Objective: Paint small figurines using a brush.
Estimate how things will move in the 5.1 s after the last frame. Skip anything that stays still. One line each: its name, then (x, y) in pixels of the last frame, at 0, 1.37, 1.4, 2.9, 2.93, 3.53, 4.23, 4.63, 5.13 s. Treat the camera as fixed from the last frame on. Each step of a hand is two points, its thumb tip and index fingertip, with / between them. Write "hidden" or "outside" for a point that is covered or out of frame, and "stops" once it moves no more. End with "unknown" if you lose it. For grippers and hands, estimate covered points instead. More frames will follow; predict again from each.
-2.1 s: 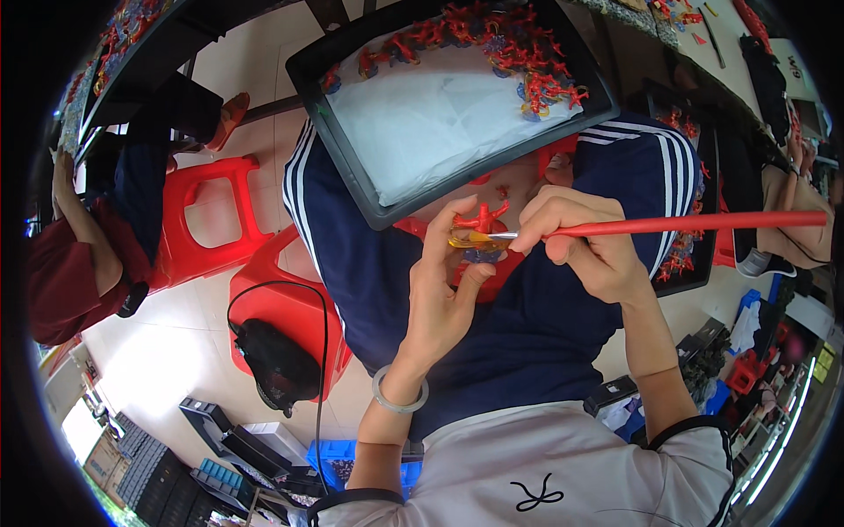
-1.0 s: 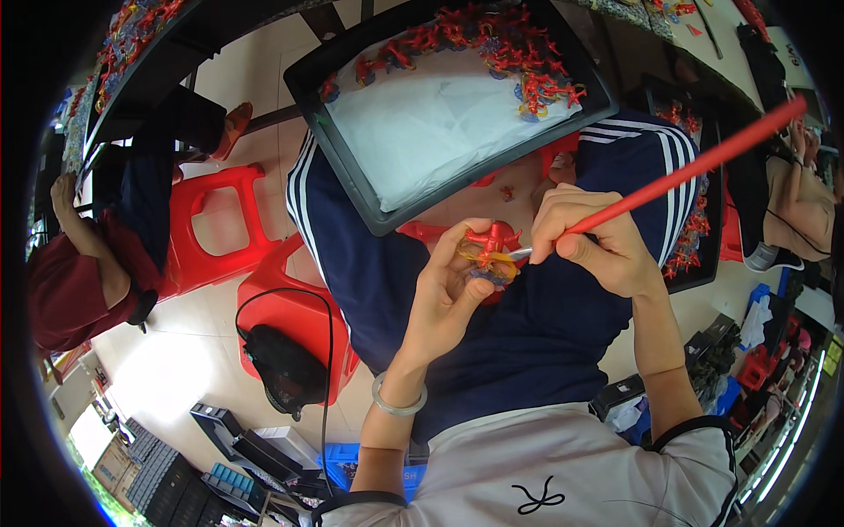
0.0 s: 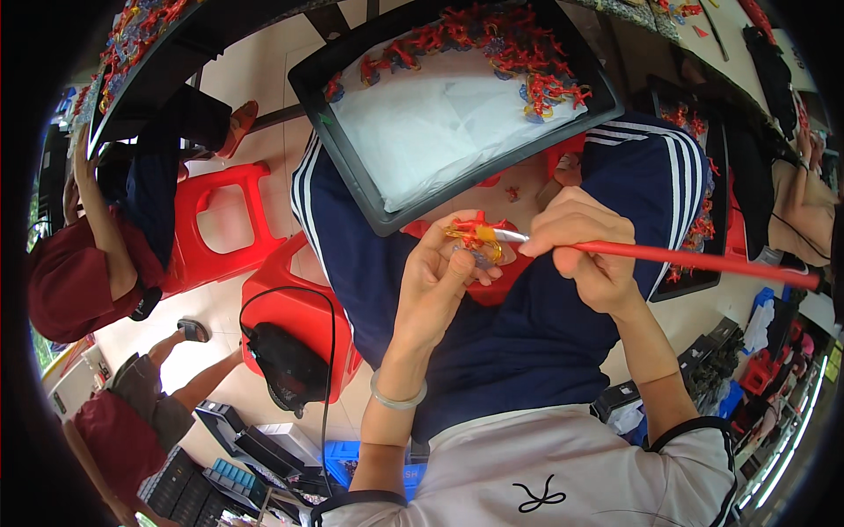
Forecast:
red-handled paintbrush: (653, 254) (654, 235) (660, 225) (650, 203) (650, 205) (618, 234) (618, 237) (638, 240) (598, 246)
left hand: (469, 248)/(475, 214) (496, 261)/(477, 210) (498, 263)/(476, 209) (495, 268)/(481, 222) (497, 269)/(482, 222) (505, 285)/(488, 228) (501, 272)/(488, 229) (501, 270)/(479, 233) (506, 278)/(494, 238)
right hand: (542, 263)/(535, 249) (559, 240)/(552, 240) (556, 247)/(550, 245) (552, 221)/(541, 225) (550, 225)/(540, 229) (531, 211)/(529, 207) (544, 227)/(535, 210) (542, 236)/(538, 234) (525, 209)/(528, 196)

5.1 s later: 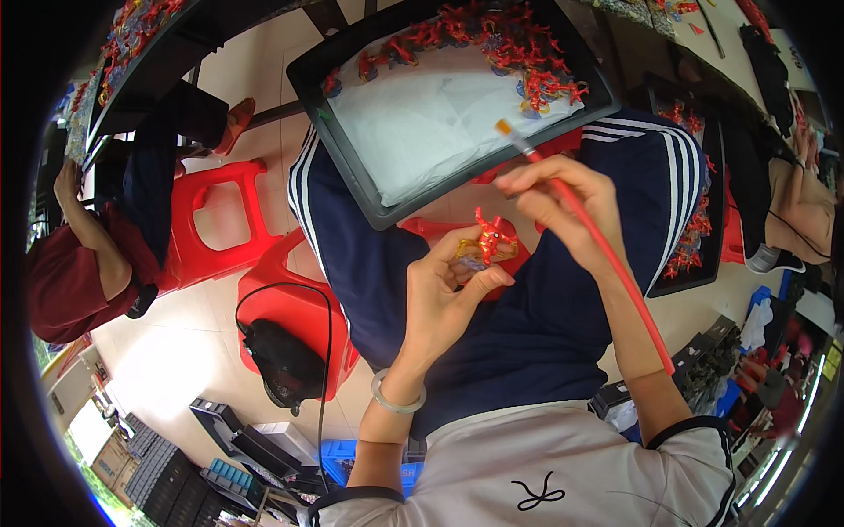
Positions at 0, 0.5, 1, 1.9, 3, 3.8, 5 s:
red-handled paintbrush: (596, 237) (585, 215) (597, 253) (590, 248) (671, 80) (549, 78) hidden
red figurine with blue base: (485, 242) (504, 260) (486, 240) (476, 238) (590, 71) hidden hidden
left hand: (505, 269)/(492, 230) (518, 288)/(504, 253) (505, 267)/(496, 229) (503, 266)/(481, 226) unknown
right hand: (524, 200)/(526, 188) (490, 225)/(526, 204) (513, 231)/(559, 223) (508, 218)/(549, 214) (610, 58)/(620, 59) (538, 58)/(530, 68) (468, 120)/(470, 111)

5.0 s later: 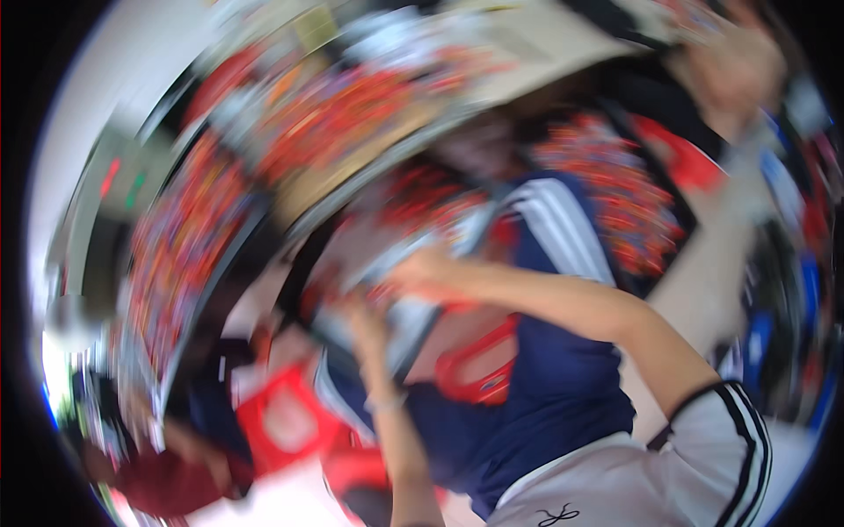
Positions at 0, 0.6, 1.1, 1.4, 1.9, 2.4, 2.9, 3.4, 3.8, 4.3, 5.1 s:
red-handled paintbrush: hidden (450, 277) (426, 264) (426, 271) (418, 271) (418, 271) (431, 288) (429, 292) (432, 296) (436, 293) (718, 258)
red figurine with blue base: hidden hidden hidden (383, 335) (363, 314) (364, 309) (381, 307) (382, 310) (392, 309) (392, 306) (383, 302)
left hand: (387, 300)/(358, 284) (411, 340)/(374, 332) (392, 335)/(370, 334) (383, 337)/(369, 330) (356, 324)/(357, 319) (349, 324)/(371, 318) (369, 323)/(384, 305) (401, 312)/(387, 307) (397, 311)/(378, 297) (390, 317)/(380, 293) (390, 308)/(384, 285)
right hand: (398, 297)/(397, 288) (405, 290)/(403, 285) (388, 292)/(387, 292) (391, 291)/(391, 290) (386, 289)/(387, 288) (385, 288)/(386, 285) (385, 288)/(384, 282) (386, 302)/(384, 294) (390, 298)/(387, 292) (392, 296)/(389, 291) (717, 253)/(699, 263)

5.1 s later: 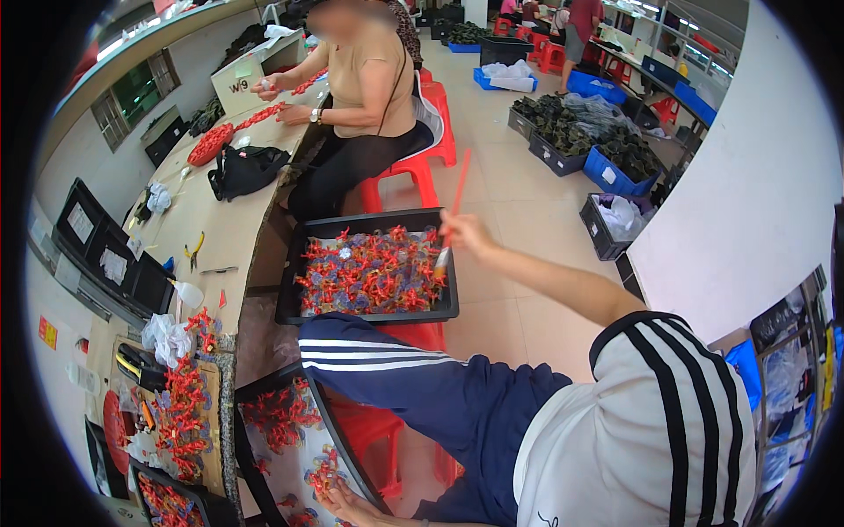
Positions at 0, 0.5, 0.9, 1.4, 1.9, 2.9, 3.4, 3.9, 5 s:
red-handled paintbrush: (454, 215) (608, 252) (604, 251) (617, 265) (563, 130) (293, 475) (255, 447) stops
red figurine with blue base: (323, 482) (322, 476) (324, 477) (321, 480) (324, 476) (319, 500) (317, 491) (318, 491) (324, 482)
left hand: (328, 482)/(314, 473) (334, 469)/(321, 460) (337, 475)/(324, 467) (339, 476)/(327, 469) (331, 482)/(319, 477) (331, 494)/(310, 501) (331, 482)/(308, 493) (334, 481)/(310, 494) (339, 472)/(315, 483)
right hand: (448, 214)/(448, 236) (603, 252)/(604, 261) (600, 254)/(601, 262) (601, 244)/(603, 254) (559, 130)/(565, 143) (295, 493)/(290, 497) (287, 480)/(291, 478) stops

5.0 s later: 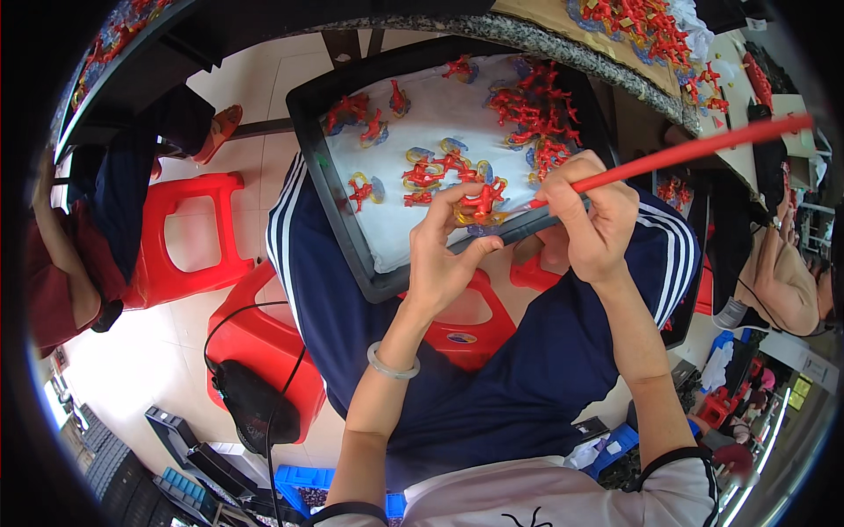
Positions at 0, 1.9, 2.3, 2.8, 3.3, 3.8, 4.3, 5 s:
red-handled paintbrush: (649, 163) (575, 206) (571, 205) (565, 205) (567, 205) (571, 205) (722, 327) (560, 276)
red figurine with blue base: (483, 207) (473, 203) (494, 221) (479, 207) (484, 210) (486, 208) (562, 165) hidden
red figurine with blue base: (363, 191) (363, 191) (363, 191) (363, 191) (363, 191) (363, 191) (402, 220) (460, 264)
left hand: (506, 241)/(480, 189) (477, 230)/(470, 179) (470, 214)/(505, 207) (491, 228)/(479, 191) (493, 232)/(485, 197) (492, 228)/(489, 202) (388, 200)/(384, 169) (483, 304)/(447, 248)
right hand: (541, 188)/(536, 187) (498, 189)/(541, 185) (494, 199)/(534, 189) (491, 193)/(527, 185) (490, 186)/(527, 182) (491, 183)/(527, 179) (730, 284)/(734, 299) (502, 263)/(525, 251)

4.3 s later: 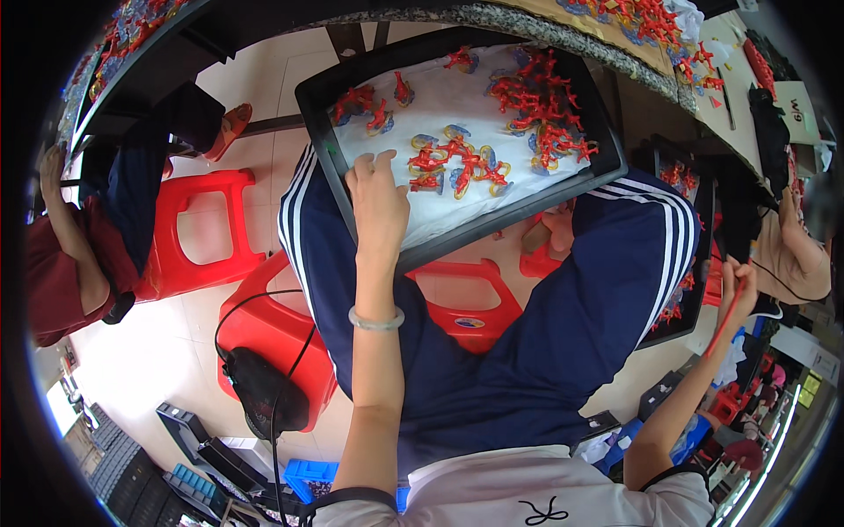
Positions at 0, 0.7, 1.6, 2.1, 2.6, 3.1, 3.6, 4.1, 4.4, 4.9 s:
red-handled paintbrush: (729, 310) (558, 248) (586, 255) (633, 243) (649, 255) (654, 233) (582, 255) (591, 258) (590, 245) (585, 249)
red figurine with blue base: (411, 204) (468, 248) (486, 262) (469, 251) (464, 248) (465, 249) (479, 253) (493, 273) (503, 278) (502, 277)
left hand: (394, 186)/(389, 156) (483, 277)/(447, 223) (502, 284)/(473, 286) (490, 271)/(461, 280) (479, 267)/(451, 281) (479, 267)/(454, 285) (489, 269)/(454, 278) (505, 280)/(479, 285) (516, 292)/(491, 295) (513, 288)/(489, 280)
right hand: (736, 266)/(741, 280) (501, 237)/(522, 225) (517, 245)/(550, 235) (622, 254)/(578, 230) (573, 270)/(557, 262) (563, 239)/(555, 235) (519, 240)/(543, 242) (508, 244)/(534, 242) stops

